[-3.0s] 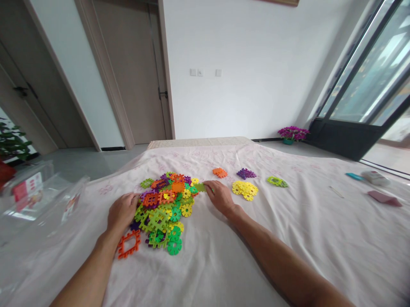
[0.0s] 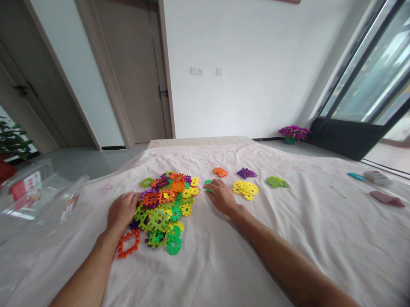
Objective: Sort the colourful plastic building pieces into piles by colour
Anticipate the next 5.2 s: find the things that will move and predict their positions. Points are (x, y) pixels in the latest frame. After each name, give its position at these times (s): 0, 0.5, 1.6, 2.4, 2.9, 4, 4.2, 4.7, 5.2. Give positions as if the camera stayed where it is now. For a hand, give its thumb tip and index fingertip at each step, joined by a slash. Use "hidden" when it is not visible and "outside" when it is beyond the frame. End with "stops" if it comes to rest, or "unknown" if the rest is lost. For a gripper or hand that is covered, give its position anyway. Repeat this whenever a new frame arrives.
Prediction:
yellow flower disc: (186, 210) (188, 210) (235, 187) hidden hidden hidden hidden hidden hidden
lime green toothed piece: hidden hidden hidden hidden (180, 231) (185, 212) (187, 206) (230, 173) (278, 181)
left hand: (137, 195)/(139, 196) (137, 195)/(139, 196) (136, 195)/(139, 195) (149, 199)/(149, 191) (133, 185)/(131, 180) (147, 193)/(150, 190) stops
right hand: (207, 191)/(204, 190) (187, 215)/(187, 209) (232, 179)/(229, 180) (204, 198)/(200, 194) (203, 198)/(199, 196) (182, 228)/(176, 202) (184, 216)/(181, 197) (233, 172)/(230, 173) (277, 183)/(281, 179)

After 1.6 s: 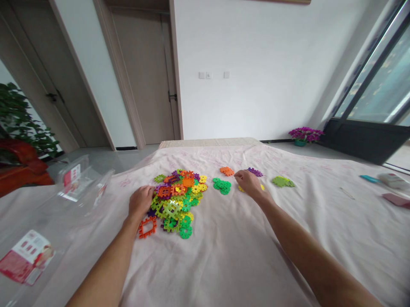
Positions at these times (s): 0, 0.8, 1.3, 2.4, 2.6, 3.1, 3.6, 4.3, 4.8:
lime green toothed piece: hidden hidden (190, 221) (196, 204) (197, 198) (237, 171) (284, 181) (281, 179) (281, 179)
left hand: (152, 188)/(154, 189) (163, 193)/(163, 186) (150, 180)/(147, 176) (161, 188)/(163, 185) stops
right hand: (238, 177)/(236, 178) (212, 193)/(208, 190) (211, 193)/(207, 191) (193, 217)/(187, 195) (195, 207)/(192, 191) (239, 170)/(237, 171) (283, 183)/(287, 179) (214, 191)/(211, 190) (195, 215)/(194, 205)

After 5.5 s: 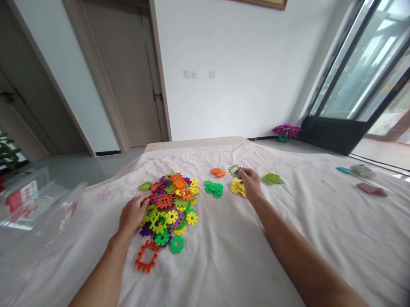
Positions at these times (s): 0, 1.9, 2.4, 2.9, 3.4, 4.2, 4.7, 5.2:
lime green open frame piece: (234, 171) (272, 178) (272, 178) (272, 178) (272, 178) hidden hidden hidden
yellow flower disc: hidden (195, 190) (195, 190) (195, 191) (208, 181) (244, 185) hidden hidden
right hand: (239, 169)/(240, 171) (247, 172)/(244, 173) (203, 194)/(197, 186) (197, 194)/(195, 194) (214, 180)/(213, 182) (245, 175)/(246, 178) (231, 182)/(233, 181) (200, 200)/(198, 191)

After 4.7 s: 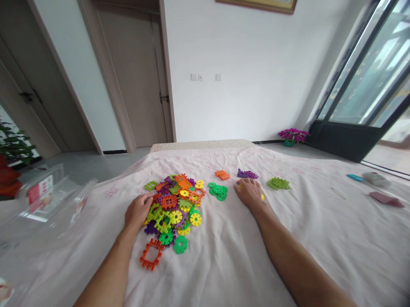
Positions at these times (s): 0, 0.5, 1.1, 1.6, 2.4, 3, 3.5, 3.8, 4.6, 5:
orange square frame piece: (195, 200) (195, 200) (212, 184) (221, 173) stops
yellow flower disc: hidden hidden hidden hidden hidden (194, 199) (195, 201) (211, 188) (242, 182) (248, 188)
right hand: (235, 185)/(237, 185) (204, 202)/(202, 192) (218, 182)/(217, 188) (228, 179)/(227, 177) (204, 196)/(200, 191) (197, 202)/(194, 197) (195, 206)/(192, 204) (210, 187)/(207, 185) (239, 182)/(237, 179) (208, 196)/(202, 192)

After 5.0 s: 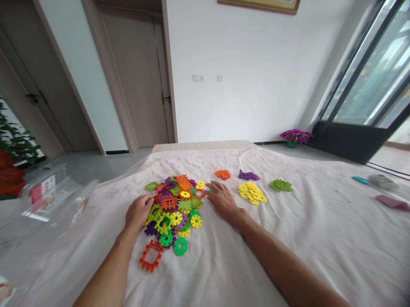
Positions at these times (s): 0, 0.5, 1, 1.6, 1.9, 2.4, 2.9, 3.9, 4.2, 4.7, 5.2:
orange ring piece: (201, 194) (203, 193) (204, 187) (204, 188) (215, 183) (214, 183) (228, 177) (232, 178) stops
left hand: (152, 199)/(154, 197) (152, 199)/(154, 197) (152, 199)/(154, 197) (152, 199)/(154, 197) (152, 199)/(155, 197) (152, 199)/(154, 197) (152, 199)/(154, 197) (152, 199)/(154, 197) (153, 197)/(156, 195) (159, 198)/(161, 194) (160, 189)/(162, 187)
right hand: (209, 197)/(202, 193) (205, 199)/(207, 199) (207, 193)/(206, 192) (209, 194)/(206, 194) (217, 188)/(214, 187) (220, 185)/(218, 185) (225, 183)/(225, 180) (214, 192)/(214, 188) stops

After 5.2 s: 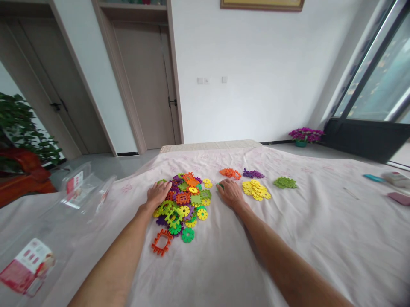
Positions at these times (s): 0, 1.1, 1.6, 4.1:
left hand: (169, 185)/(171, 183) (199, 203)/(200, 196) (156, 190)/(159, 191) (161, 193)/(163, 193)
right hand: (218, 185)/(220, 187) (217, 186)/(216, 183) (207, 188)/(206, 184) unknown

